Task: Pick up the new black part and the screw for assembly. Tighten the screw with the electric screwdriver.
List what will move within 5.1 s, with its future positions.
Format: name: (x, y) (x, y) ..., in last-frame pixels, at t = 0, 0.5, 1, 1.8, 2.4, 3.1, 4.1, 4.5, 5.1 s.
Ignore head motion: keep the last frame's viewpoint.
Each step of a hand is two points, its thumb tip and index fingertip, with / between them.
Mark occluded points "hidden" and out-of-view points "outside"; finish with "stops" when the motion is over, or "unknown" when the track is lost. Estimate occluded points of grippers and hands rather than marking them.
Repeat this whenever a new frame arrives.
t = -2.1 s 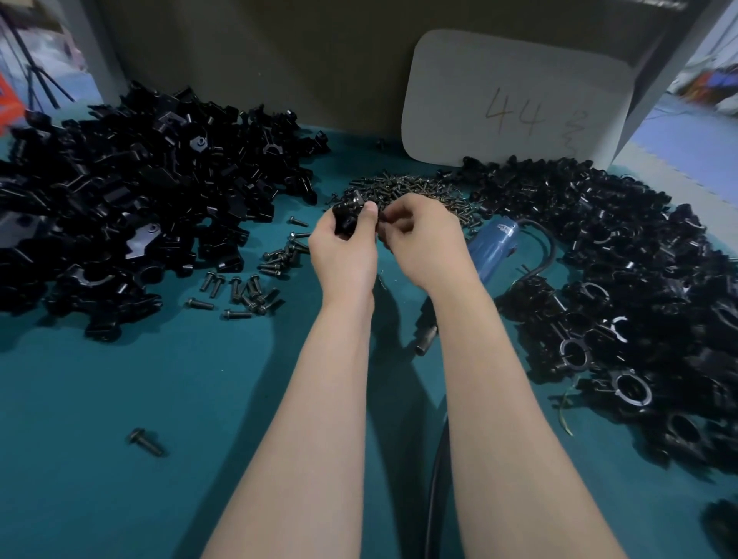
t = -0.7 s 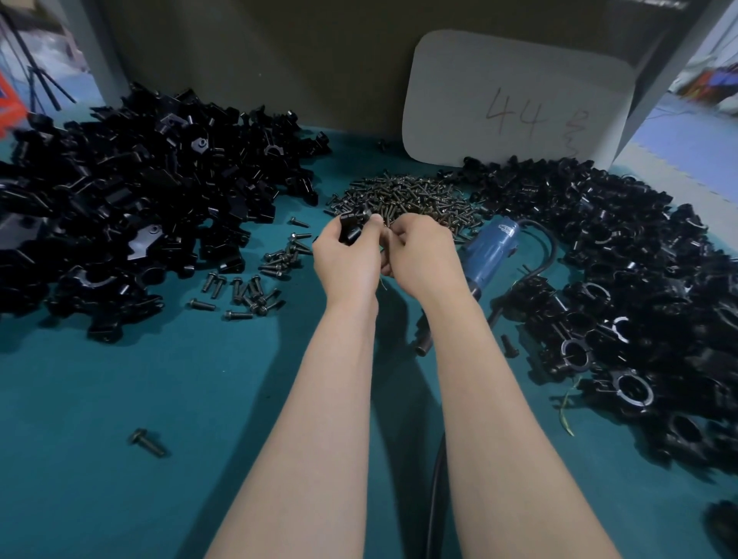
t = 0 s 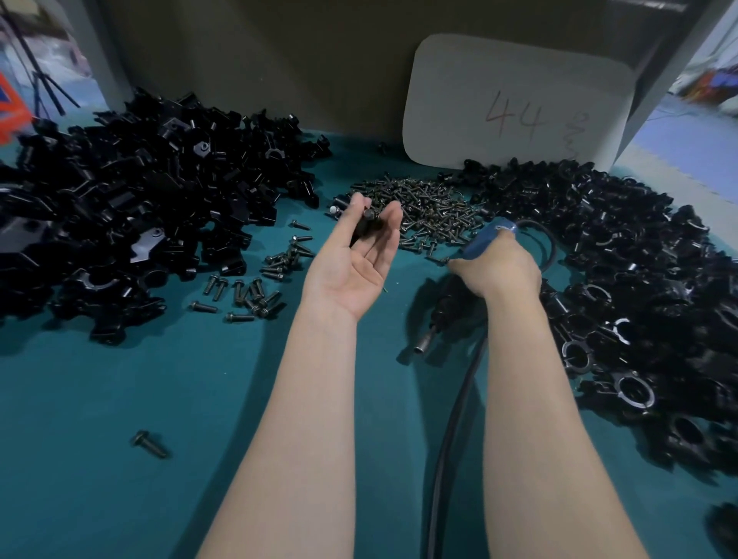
blue electric screwdriver: (473, 265) (470, 265) (481, 228) (470, 256) (476, 247) (458, 262) (464, 254) (523, 230) (514, 221)
black ring clamp: (362, 218) (363, 222) (329, 237) (327, 239) (333, 242) (331, 240) (341, 244) stops
left hand: (366, 199)/(375, 207) (373, 206)/(375, 204) (346, 240)/(329, 231) (341, 238)/(331, 233) (348, 240)/(340, 239) (350, 241)/(342, 240) (359, 242)/(353, 244) stops
right hand: (447, 258)/(495, 239) (448, 251)/(485, 242) (472, 214)/(487, 209) (458, 217)/(462, 221) (489, 192)/(481, 211) (440, 229)/(449, 230) (461, 188)/(459, 211) (558, 177)/(544, 199) (545, 170)/(534, 193)

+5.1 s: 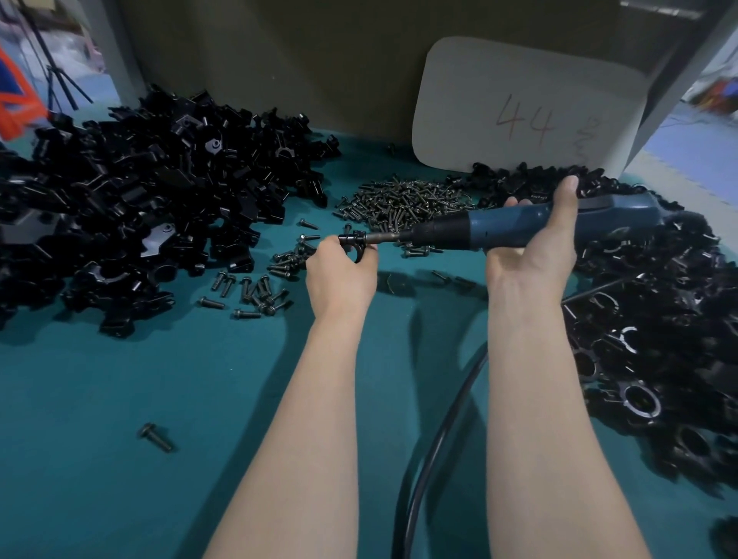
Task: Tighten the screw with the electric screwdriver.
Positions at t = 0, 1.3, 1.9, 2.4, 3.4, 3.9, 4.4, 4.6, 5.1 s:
blue electric screwdriver: (525, 226) (523, 208) (526, 196) (544, 195) (541, 192) (540, 187) (534, 170) (531, 169) (529, 173)
black ring clamp: (351, 246) (349, 245) (347, 248) (356, 258) (336, 238) (336, 238) (328, 241) stops
left hand: (369, 239)/(357, 246) (366, 242)/(351, 253) (363, 248)/(356, 258) (380, 268)/(365, 275) (353, 225)/(350, 235) (351, 227)/(349, 239) (340, 230)/(341, 244) stops
right hand: (556, 175)/(544, 198) (541, 172)/(555, 187) (535, 163)/(550, 167) (562, 156)/(549, 155) (550, 152)/(557, 164) (542, 152)/(560, 157) (509, 149)/(553, 145) (503, 150)/(551, 145) (499, 153)/(546, 148)

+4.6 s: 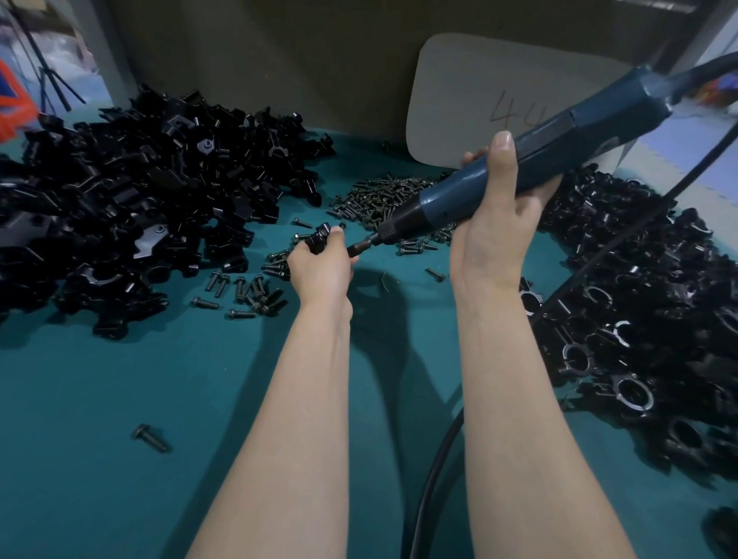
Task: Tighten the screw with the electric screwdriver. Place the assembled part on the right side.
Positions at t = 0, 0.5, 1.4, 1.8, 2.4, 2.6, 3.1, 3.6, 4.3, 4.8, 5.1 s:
blue electric screwdriver: (519, 164) (516, 167) (513, 163) (540, 149) (486, 281) (478, 275) (486, 281) stops
black ring clamp: (319, 240) (319, 239) (317, 239) (343, 240) (360, 226) (377, 236) (397, 239) (515, 237) (630, 285) hidden hidden
left hand: (332, 229)/(334, 241) (331, 228)/(333, 241) (330, 226)/(319, 237) (358, 231)/(353, 242) (382, 239)/(383, 211) (402, 243)/(378, 208) (414, 248)/(396, 183) (499, 213)/(508, 212) (613, 273)/(612, 270) (284, 202)/(289, 187) (212, 201)/(216, 184)
right hand: (492, 145)/(540, 139) (488, 148)/(535, 143) (477, 145)/(527, 137) (516, 134)/(527, 109) (465, 254)/(514, 210) (462, 253)/(503, 223) (402, 229)/(406, 226) (536, 240)/(525, 232) (667, 275)/(657, 254) (331, 215)/(316, 206) (262, 226)/(254, 207)

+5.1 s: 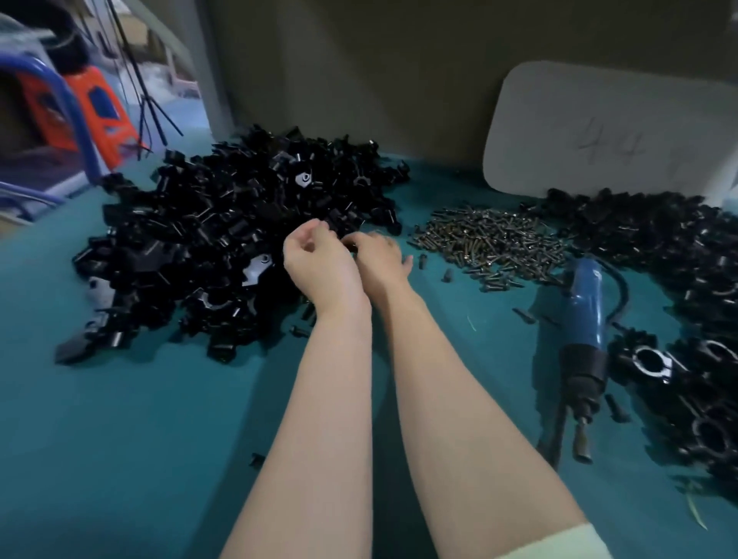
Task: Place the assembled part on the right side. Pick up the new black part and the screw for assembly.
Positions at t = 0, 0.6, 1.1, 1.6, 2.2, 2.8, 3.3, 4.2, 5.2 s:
black clamp half: (349, 244) (455, 213) (619, 202) (597, 203) (497, 271) (481, 264) (506, 261) (501, 264) (503, 271)
black clamp half: hidden hidden (628, 253) (633, 240) (546, 257) (525, 260) (525, 255) (517, 261) (514, 263)
left hand: (315, 236)/(321, 221) (464, 213)/(471, 194) (637, 216)/(625, 214) (619, 208)/(612, 212) (480, 266)/(487, 243) (474, 268)/(491, 249) (531, 266)/(520, 243) (518, 265)/(497, 248) (523, 270)/(520, 267)
right hand: (350, 256)/(341, 237) (468, 186)/(467, 191) (627, 264)/(626, 248) (629, 249)/(638, 240) (559, 259)/(549, 260) (529, 256)/(526, 259) (534, 264)/(522, 258) (527, 257)/(516, 264) (518, 249)/(523, 234)

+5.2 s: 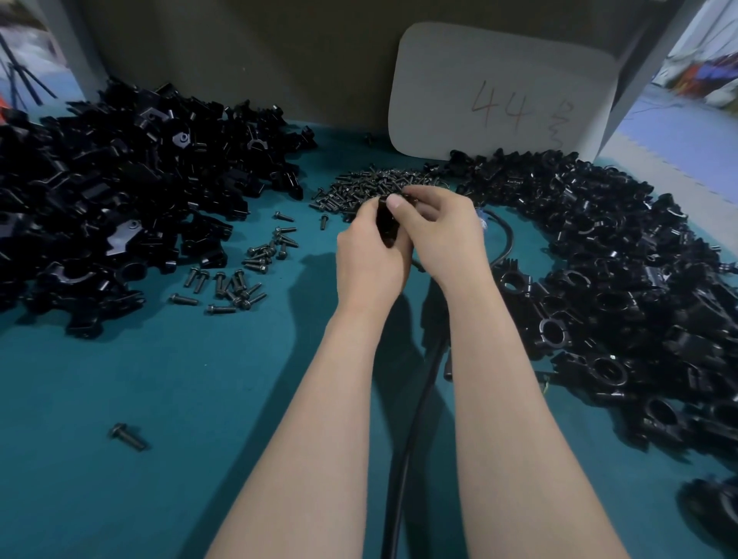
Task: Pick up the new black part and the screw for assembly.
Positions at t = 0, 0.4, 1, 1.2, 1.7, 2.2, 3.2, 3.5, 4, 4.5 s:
black clamp half: (385, 219) (349, 215) (356, 222) (356, 224) (340, 222) (343, 228) (351, 218) (359, 222) (367, 215) (368, 215)
black clamp half: (394, 211) (358, 220) (365, 226) (365, 228) (349, 223) (352, 229) (360, 210) (368, 216) (378, 208) (378, 205)
left hand: (402, 216)/(401, 214) (351, 202)/(355, 212) (359, 208)/(365, 219) (360, 210)/(366, 219) (341, 207)/(347, 216) (347, 214)/(351, 221) (373, 212)/(358, 211) (384, 216)/(374, 207) (388, 208)/(379, 193) (390, 207)/(380, 190)
right hand: (393, 195)/(402, 183) (418, 260)/(410, 246) (424, 264)/(416, 253) (424, 273)/(416, 266) (393, 242)/(385, 225) (377, 254)/(384, 242) (371, 237)/(367, 224) (392, 233)/(373, 235) (395, 223)/(381, 238) (396, 225)/(380, 236)

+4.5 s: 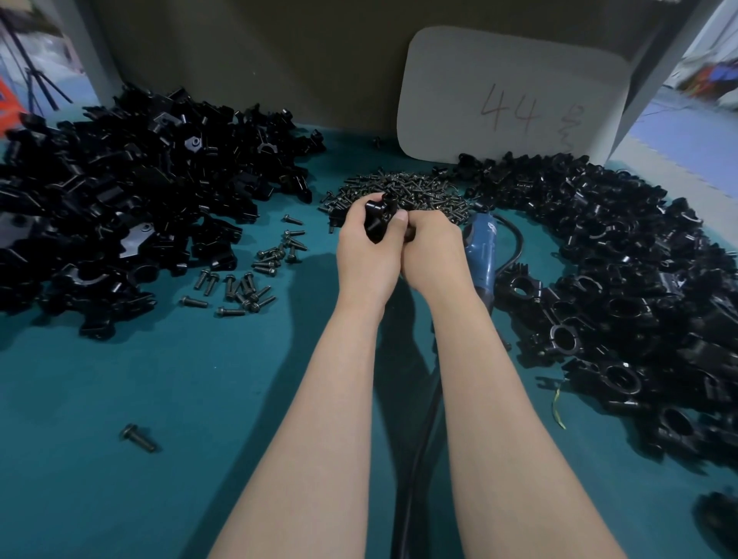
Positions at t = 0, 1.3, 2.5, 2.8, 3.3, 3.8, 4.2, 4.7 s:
black clamp half: (377, 219) (367, 224) (370, 227) (361, 228) stops
black clamp half: (387, 209) (374, 216) (376, 217) (372, 216) (372, 219) (365, 224) stops
metal screw: hidden hidden hidden (408, 215) (384, 209) (362, 216) stops
left hand: (399, 211)/(390, 194) (380, 222)/(375, 207) (386, 222)/(380, 208) (383, 211)/(383, 219) (386, 206)/(382, 217) (374, 208)/(370, 220) (376, 211)/(356, 214) (376, 212)/(361, 222)
right hand: (405, 228)/(389, 240) (377, 209)/(384, 209) (379, 209)/(388, 208) (418, 190)/(416, 155) (388, 192)/(387, 200) (363, 201)/(371, 203) (381, 210)/(375, 208) (381, 205)/(379, 205)

